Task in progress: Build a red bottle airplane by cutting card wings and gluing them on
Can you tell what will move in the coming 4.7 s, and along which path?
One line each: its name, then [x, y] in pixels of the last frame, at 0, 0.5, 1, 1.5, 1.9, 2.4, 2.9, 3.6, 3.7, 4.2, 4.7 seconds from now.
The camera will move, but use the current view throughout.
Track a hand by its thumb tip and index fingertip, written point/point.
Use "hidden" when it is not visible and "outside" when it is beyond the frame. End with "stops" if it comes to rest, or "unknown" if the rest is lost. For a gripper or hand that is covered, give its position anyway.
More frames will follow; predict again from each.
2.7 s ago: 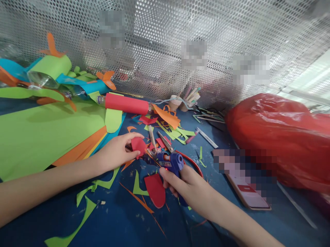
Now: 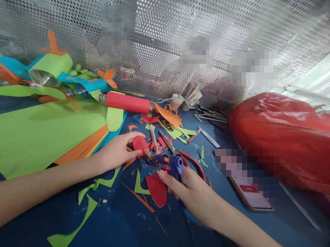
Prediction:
blue hot glue gun: [172, 165] [172, 165] [192, 153] stops
folded red card tail piece: [140, 145] [140, 145] [141, 146] [140, 145] [142, 148] [146, 155] stops
flat rounded red card piece: [157, 189] [157, 189] [157, 189] [157, 189] [157, 188] [155, 180] [154, 181] [151, 184] [155, 186] [154, 174] [151, 175]
left hand: [142, 151]/[146, 138] [142, 151]/[146, 138] [141, 151]/[145, 138] [140, 148]/[145, 138] [141, 150]/[148, 138] [146, 159]/[154, 147] [145, 163]/[155, 148] stops
right hand: [159, 170]/[174, 187] [159, 170]/[173, 186] [175, 155]/[184, 173] [193, 161]/[198, 158] [157, 188]/[155, 175] [162, 171]/[155, 167] [163, 170]/[154, 173] [162, 181]/[154, 184] [162, 181]/[155, 184] [161, 173]/[154, 174] [159, 174]/[152, 173]

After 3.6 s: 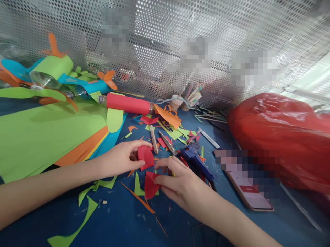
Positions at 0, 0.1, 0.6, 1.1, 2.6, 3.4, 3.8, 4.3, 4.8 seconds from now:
folded red card tail piece: [146, 157] [146, 157] [145, 155] [145, 156] [146, 157] [149, 161] [150, 165] [150, 161] [150, 161]
flat rounded red card piece: [151, 185] [154, 187] [154, 175] [151, 176] [151, 177] [152, 181] [152, 184] stops
left hand: [146, 164]/[155, 149] [146, 164]/[156, 150] [145, 164]/[154, 149] [144, 163]/[154, 149] [144, 169]/[155, 147] [145, 168]/[157, 149] [145, 167]/[152, 160] [144, 169]/[149, 172] [142, 166]/[146, 170]
right hand: [161, 181]/[154, 185] [162, 182]/[154, 185] [160, 174]/[154, 175] [159, 175]/[152, 174] [155, 176]/[148, 171] [164, 164]/[157, 157] [157, 168]/[155, 171] [158, 169]/[151, 169] [158, 168]/[152, 169]

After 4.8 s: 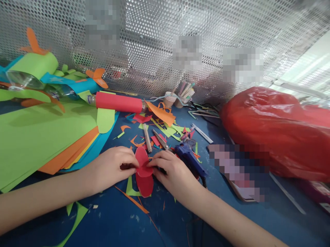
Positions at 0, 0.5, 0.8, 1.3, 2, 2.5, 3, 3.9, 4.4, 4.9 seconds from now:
blue hot glue gun: [186, 152] [186, 152] [186, 152] [186, 152] [186, 152] [186, 152] [187, 151] [183, 139] [184, 136] [186, 139]
folded red card tail piece: [143, 160] [143, 158] [143, 159] [142, 159] [152, 146] [152, 150] [145, 141] [147, 145] [146, 140] [156, 148]
flat rounded red card piece: [145, 185] [145, 183] [145, 183] [145, 183] [152, 174] [153, 176] [145, 163] [144, 169] [147, 163] [150, 172]
left hand: [135, 166]/[139, 170] [138, 167]/[138, 175] [136, 167]/[137, 168] [137, 167]/[134, 171] [142, 158]/[146, 154] [140, 163]/[146, 164] [136, 151]/[139, 150] [138, 155]/[141, 154] [141, 150]/[142, 148] [150, 157]/[153, 157]
right hand: [152, 167]/[146, 168] [151, 167]/[147, 168] [150, 166]/[151, 168] [155, 165]/[150, 166] [157, 162]/[160, 152] [159, 165]/[157, 164] [188, 160]/[202, 160] [186, 149]/[187, 141] [183, 141]/[186, 138] [158, 160]/[158, 160]

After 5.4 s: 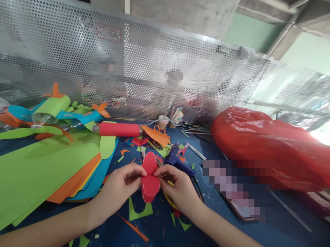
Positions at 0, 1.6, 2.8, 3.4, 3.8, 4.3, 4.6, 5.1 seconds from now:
folded red card tail piece: [150, 169] [172, 155] [169, 156] [163, 158] [161, 146] [148, 140] [151, 140] [150, 142]
flat rounded red card piece: [150, 190] [165, 173] [164, 174] [160, 177] [157, 165] [145, 156] [147, 157] [148, 159]
red bottle airplane with green wings: [120, 130] [120, 153] [123, 161] [122, 162] [127, 163] [117, 157] stops
left hand: [143, 177]/[147, 178] [87, 149]/[100, 137] [95, 161]/[104, 147] [102, 157]/[108, 133] [132, 180]/[135, 153] [131, 151]/[131, 146] [105, 150]/[114, 136] [86, 161]/[103, 147]
right hand: [157, 178]/[154, 177] [170, 160]/[165, 153] [167, 162]/[161, 158] [165, 162]/[160, 156] [162, 152]/[160, 151] [150, 145]/[150, 145] stops

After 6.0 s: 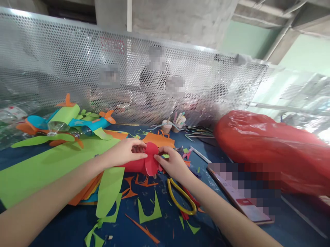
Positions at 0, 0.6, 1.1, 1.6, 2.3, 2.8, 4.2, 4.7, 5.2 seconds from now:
blue hot glue gun: [183, 154] [183, 154] [182, 164] [192, 154] [167, 150] [178, 148] [183, 163] [184, 159] [184, 159]
folded red card tail piece: [152, 152] [150, 152] [146, 137] [142, 135] [140, 135] [140, 134] [144, 135] [148, 140] [158, 139]
flat rounded red card piece: [152, 167] [151, 166] [151, 148] [147, 144] [143, 146] [146, 144] [147, 148] [150, 154] [159, 155]
left hand: [148, 155]/[148, 150] [148, 153]/[143, 155] [144, 139]/[141, 144] [140, 135]/[138, 142] [139, 136]/[137, 142] [138, 135]/[136, 142] [141, 136]/[139, 142] [145, 140]/[143, 147] [141, 139]/[142, 139]
right hand: [155, 155]/[155, 156] [189, 170]/[190, 166] [190, 171]/[186, 165] [183, 161]/[193, 174] [161, 156]/[169, 167] [172, 155]/[181, 167] [186, 171]/[190, 169] [155, 146]/[154, 139] [159, 143]/[160, 143]

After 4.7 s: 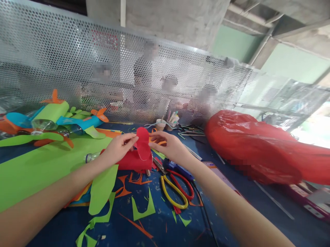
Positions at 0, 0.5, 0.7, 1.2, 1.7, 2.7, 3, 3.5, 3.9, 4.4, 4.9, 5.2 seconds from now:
folded red card tail piece: [143, 138] [152, 137] [147, 147] [146, 150] stops
flat rounded red card piece: [144, 152] [153, 152] [148, 162] [146, 164] [145, 165] [145, 167] [145, 167] [146, 167] [145, 166] [145, 166] [145, 166] [146, 164]
left hand: [139, 138]/[138, 145] [135, 138]/[137, 138] [135, 138]/[137, 138] [135, 139]/[138, 141] [141, 151]/[141, 148] [142, 154]/[142, 153] [141, 154]/[142, 152] [144, 151]/[141, 154] [142, 144]/[141, 154] [137, 143]/[139, 152] [141, 154]/[141, 152] [139, 154]/[141, 147]
right hand: [150, 144]/[149, 137] [153, 141]/[154, 141] [150, 149]/[152, 150] [149, 152]/[151, 153] [150, 153]/[149, 154] [149, 156]/[148, 154] [148, 155]/[148, 153] [148, 155]/[149, 154] [146, 155]/[148, 154] [146, 156]/[148, 153] [152, 156]/[151, 151] [180, 168]/[187, 167]

